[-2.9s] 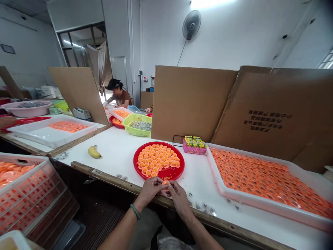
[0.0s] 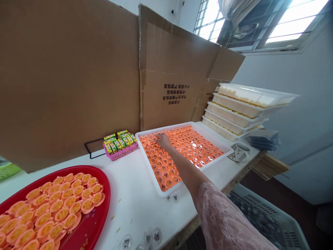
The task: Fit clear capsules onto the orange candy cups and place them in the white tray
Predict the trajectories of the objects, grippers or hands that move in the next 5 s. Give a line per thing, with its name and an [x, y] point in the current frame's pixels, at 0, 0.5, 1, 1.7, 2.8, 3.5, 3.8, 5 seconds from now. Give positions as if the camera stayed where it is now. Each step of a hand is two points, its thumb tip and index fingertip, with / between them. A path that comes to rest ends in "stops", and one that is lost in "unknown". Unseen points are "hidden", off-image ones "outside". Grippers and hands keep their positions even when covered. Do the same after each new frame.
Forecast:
orange candy cup: hidden hidden hidden [71, 226] outside outside outside outside

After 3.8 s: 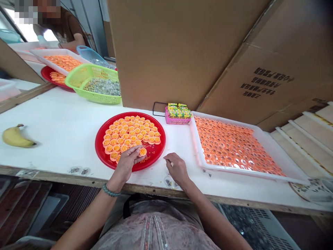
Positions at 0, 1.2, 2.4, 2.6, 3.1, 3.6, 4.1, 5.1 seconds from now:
orange candy cup: [143, 151] [134, 156] [130, 159] [136, 159] [143, 161] [143, 161] [140, 163] [133, 163]
clear plastic capsule: hidden hidden hidden hidden hidden [175, 173] [160, 164] [143, 163]
left hand: [141, 148]/[143, 146] [134, 152]/[134, 152] [129, 156]/[129, 155] [135, 157]/[134, 155] [142, 158]/[141, 157] [144, 158]/[143, 158] [141, 159]/[141, 159] [130, 159]/[133, 158]
right hand: [168, 160]/[161, 158] [172, 170]/[170, 169] [157, 151]/[157, 155] [170, 156]/[169, 160] [168, 173]/[168, 169] [168, 175]/[167, 171] [159, 165]/[158, 161] [142, 163]/[146, 160]

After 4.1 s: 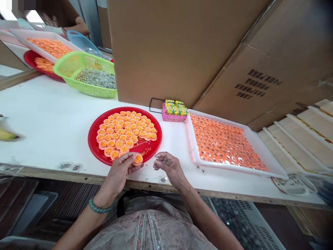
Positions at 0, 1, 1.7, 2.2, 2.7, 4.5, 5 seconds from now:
orange candy cup: [138, 159] [130, 159] [135, 157] [139, 160] [141, 161] [213, 128] hidden
clear plastic capsule: [158, 160] [141, 159] [144, 155] [139, 158] [141, 160] [214, 127] hidden
left hand: [139, 155]/[139, 155] [128, 155]/[131, 154] [134, 153]/[134, 152] [139, 154]/[142, 155] [141, 154]/[145, 155] unknown
right hand: [158, 162]/[157, 158] [140, 159]/[144, 157] [145, 154]/[147, 150] [140, 156]/[141, 155] [143, 155]/[138, 157] [215, 124]/[211, 128] unknown

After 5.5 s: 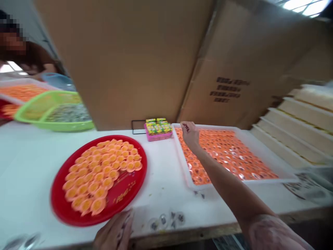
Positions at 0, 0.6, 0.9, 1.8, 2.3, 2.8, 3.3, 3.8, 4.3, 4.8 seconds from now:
orange candy cup: [130, 167] [130, 167] [132, 171] [115, 186] [111, 184] [124, 196] [117, 198] [114, 196] [127, 197] [128, 200]
clear plastic capsule: hidden hidden hidden hidden hidden [158, 226] [156, 205] [151, 201] [145, 197] [122, 203]
left hand: [125, 228]/[132, 219] [116, 226]/[124, 225] [116, 228]/[125, 224] [103, 190]/[108, 183] [103, 189]/[105, 181] [119, 196]/[122, 190] [116, 195]/[114, 194] [111, 192]/[108, 194] [119, 197]/[123, 193] [121, 200]/[127, 191]
right hand: [181, 127]/[178, 126] [120, 172]/[121, 162] [127, 178]/[127, 170] [116, 195]/[110, 193] [119, 200]/[112, 196] [159, 207]/[156, 207] [157, 212]/[156, 207] [161, 200]/[156, 200] [145, 195]/[144, 193] [124, 200]/[124, 198]

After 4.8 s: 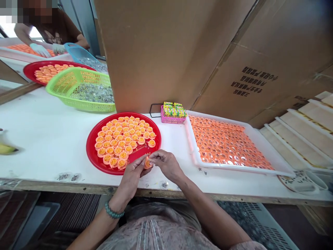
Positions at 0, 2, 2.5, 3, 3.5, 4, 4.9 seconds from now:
orange candy cup: [148, 163] [204, 131] hidden hidden hidden hidden hidden
orange candy cup: [151, 143] [151, 143] [151, 143] [151, 143] [152, 144] [138, 149] [134, 148]
clear plastic capsule: [149, 160] [206, 131] hidden hidden hidden hidden hidden
right hand: [150, 159]/[148, 159] [205, 127]/[204, 130] unknown

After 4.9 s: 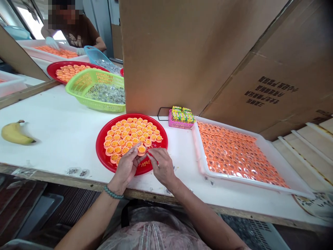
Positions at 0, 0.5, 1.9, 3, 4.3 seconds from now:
orange candy cup: [142, 150] [147, 153] [146, 159] [154, 166] [156, 164]
clear plastic capsule: hidden hidden [174, 165] [157, 164] [157, 162]
left hand: [139, 148]/[141, 143] [146, 151]/[147, 150] [150, 155]/[147, 156] [159, 167]/[156, 161] [161, 166]/[160, 158]
right hand: [151, 158]/[146, 151] [152, 158]/[148, 158] [183, 170]/[175, 164] [160, 166]/[159, 166] [163, 170]/[159, 164]

